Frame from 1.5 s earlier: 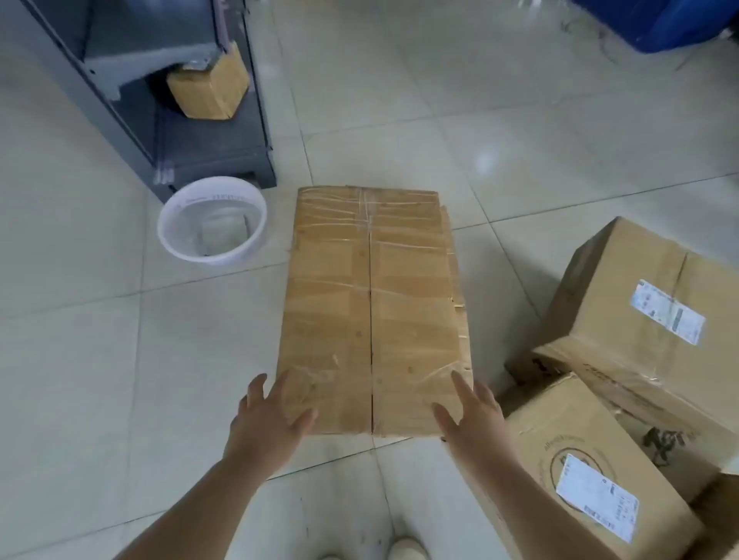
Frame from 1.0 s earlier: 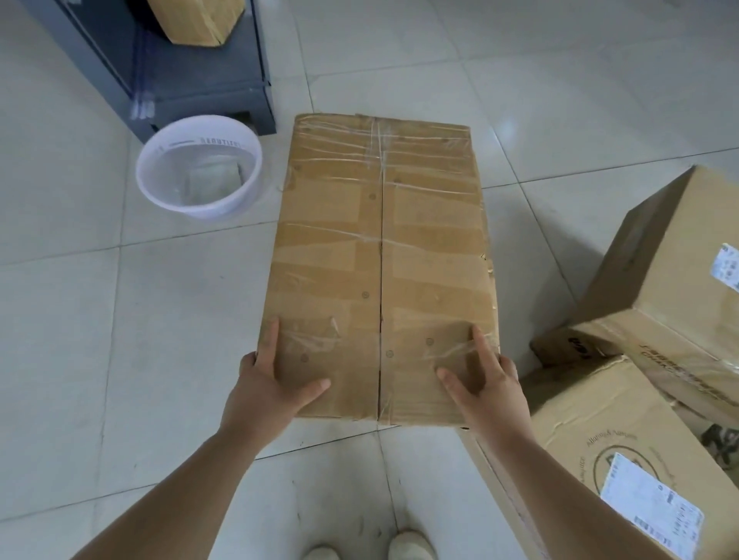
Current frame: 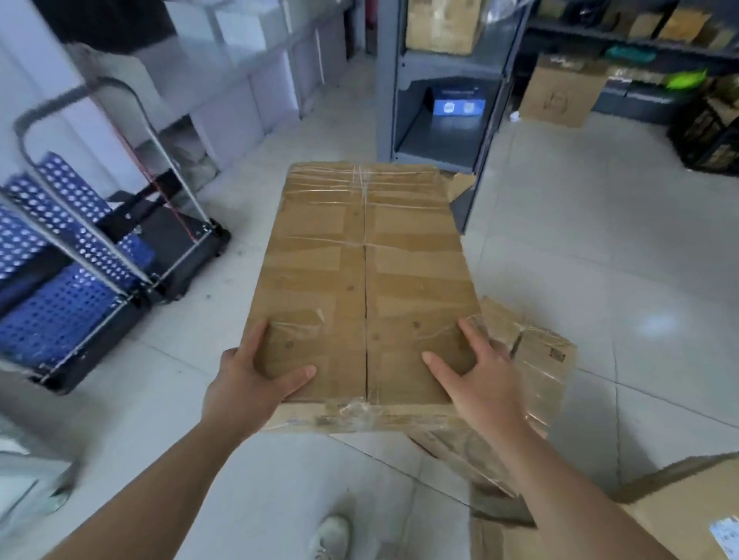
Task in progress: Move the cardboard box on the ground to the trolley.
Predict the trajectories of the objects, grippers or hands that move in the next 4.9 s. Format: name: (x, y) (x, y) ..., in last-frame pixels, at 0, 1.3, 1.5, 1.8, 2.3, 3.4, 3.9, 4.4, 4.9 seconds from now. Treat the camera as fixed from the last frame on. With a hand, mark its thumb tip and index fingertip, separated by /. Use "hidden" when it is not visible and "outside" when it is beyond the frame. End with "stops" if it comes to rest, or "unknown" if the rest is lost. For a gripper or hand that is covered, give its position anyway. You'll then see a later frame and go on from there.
flat taped cardboard box: (366, 289) hidden hidden hidden hidden hidden outside hidden hidden

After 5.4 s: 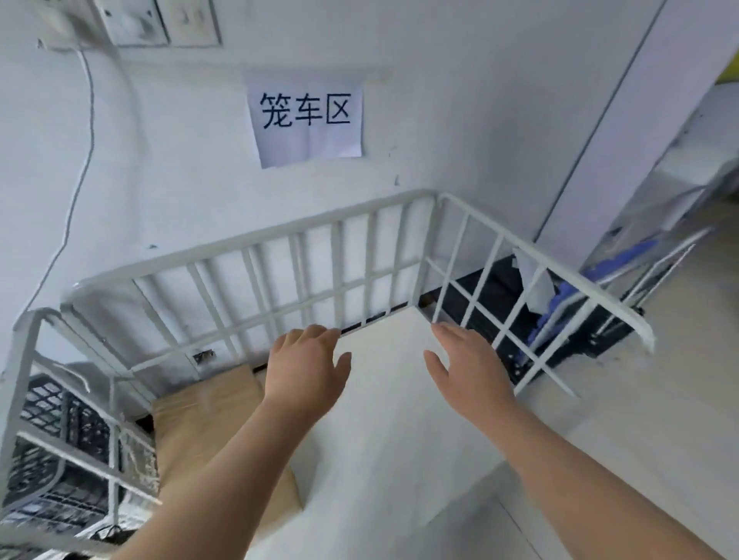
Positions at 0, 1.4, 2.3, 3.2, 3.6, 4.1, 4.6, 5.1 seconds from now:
left hand: (348, 347)/(339, 331) outside outside outside outside outside outside outside
right hand: (429, 350)/(435, 328) outside outside outside outside outside outside outside

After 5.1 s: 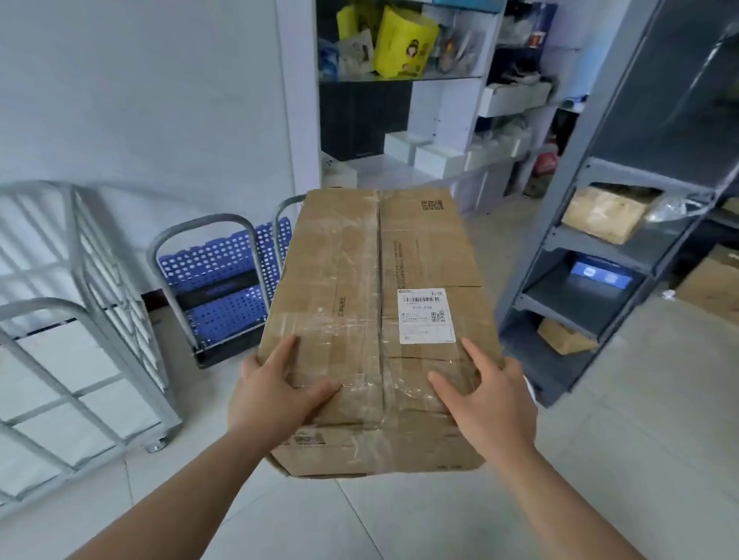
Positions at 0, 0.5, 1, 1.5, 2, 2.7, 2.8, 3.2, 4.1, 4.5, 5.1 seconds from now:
tall worn taped cardboard box with label: (379, 323) (30, 270) outside outside outside outside outside outside outside stops
left hand: (340, 380)/(294, 329) outside outside outside outside outside outside outside outside outside outside
right hand: (429, 369)/(463, 329) (63, 298)/(123, 245) outside outside outside outside outside outside outside outside outside

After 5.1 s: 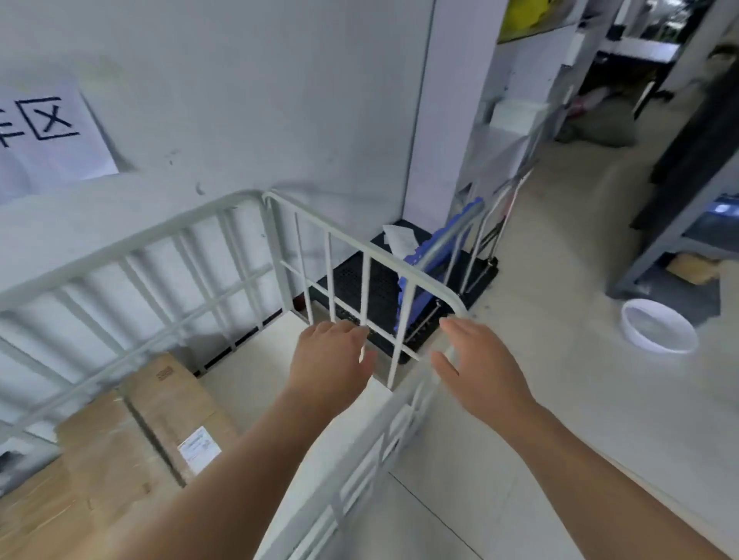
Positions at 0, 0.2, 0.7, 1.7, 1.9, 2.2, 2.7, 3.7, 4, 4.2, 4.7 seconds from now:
left hand: (375, 342)/(370, 332) (534, 363)/(516, 347) outside outside outside outside unknown
right hand: (434, 344)/(440, 315) (609, 376)/(612, 342) outside outside outside unknown

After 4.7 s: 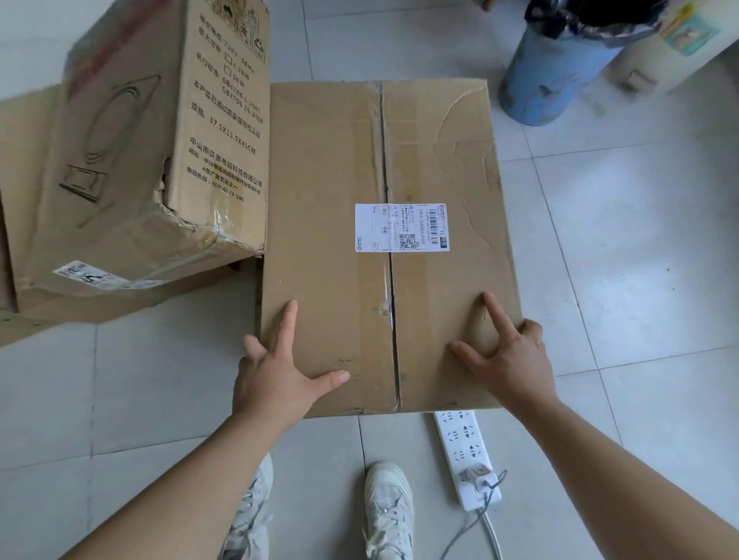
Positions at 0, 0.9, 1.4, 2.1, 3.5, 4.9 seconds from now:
wide smooth cardboard box with central label: (388, 245) (462, 234) hidden hidden hidden hidden
left hand: (350, 371)/(290, 298) (374, 380)/(291, 262) unknown
right hand: (450, 342)/(486, 290) (556, 360)/(611, 286) unknown

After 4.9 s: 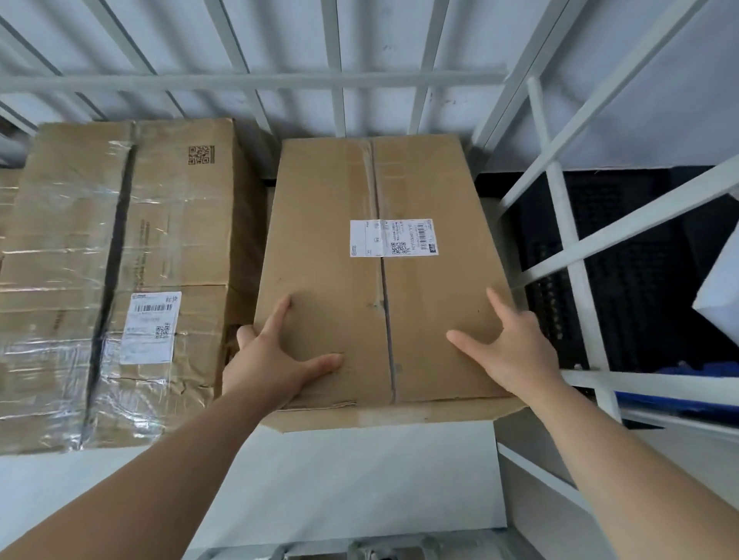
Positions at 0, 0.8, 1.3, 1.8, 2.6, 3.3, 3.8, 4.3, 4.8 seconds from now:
wide smooth cardboard box with central label: (383, 271) (367, 283) (367, 283) (367, 283) hidden hidden hidden hidden hidden
left hand: (342, 357)/(288, 292) (322, 344)/(298, 309) (337, 280)/(335, 230) unknown
right hand: (448, 333)/(491, 286) (427, 333)/(451, 303) (491, 301)/(522, 269) unknown

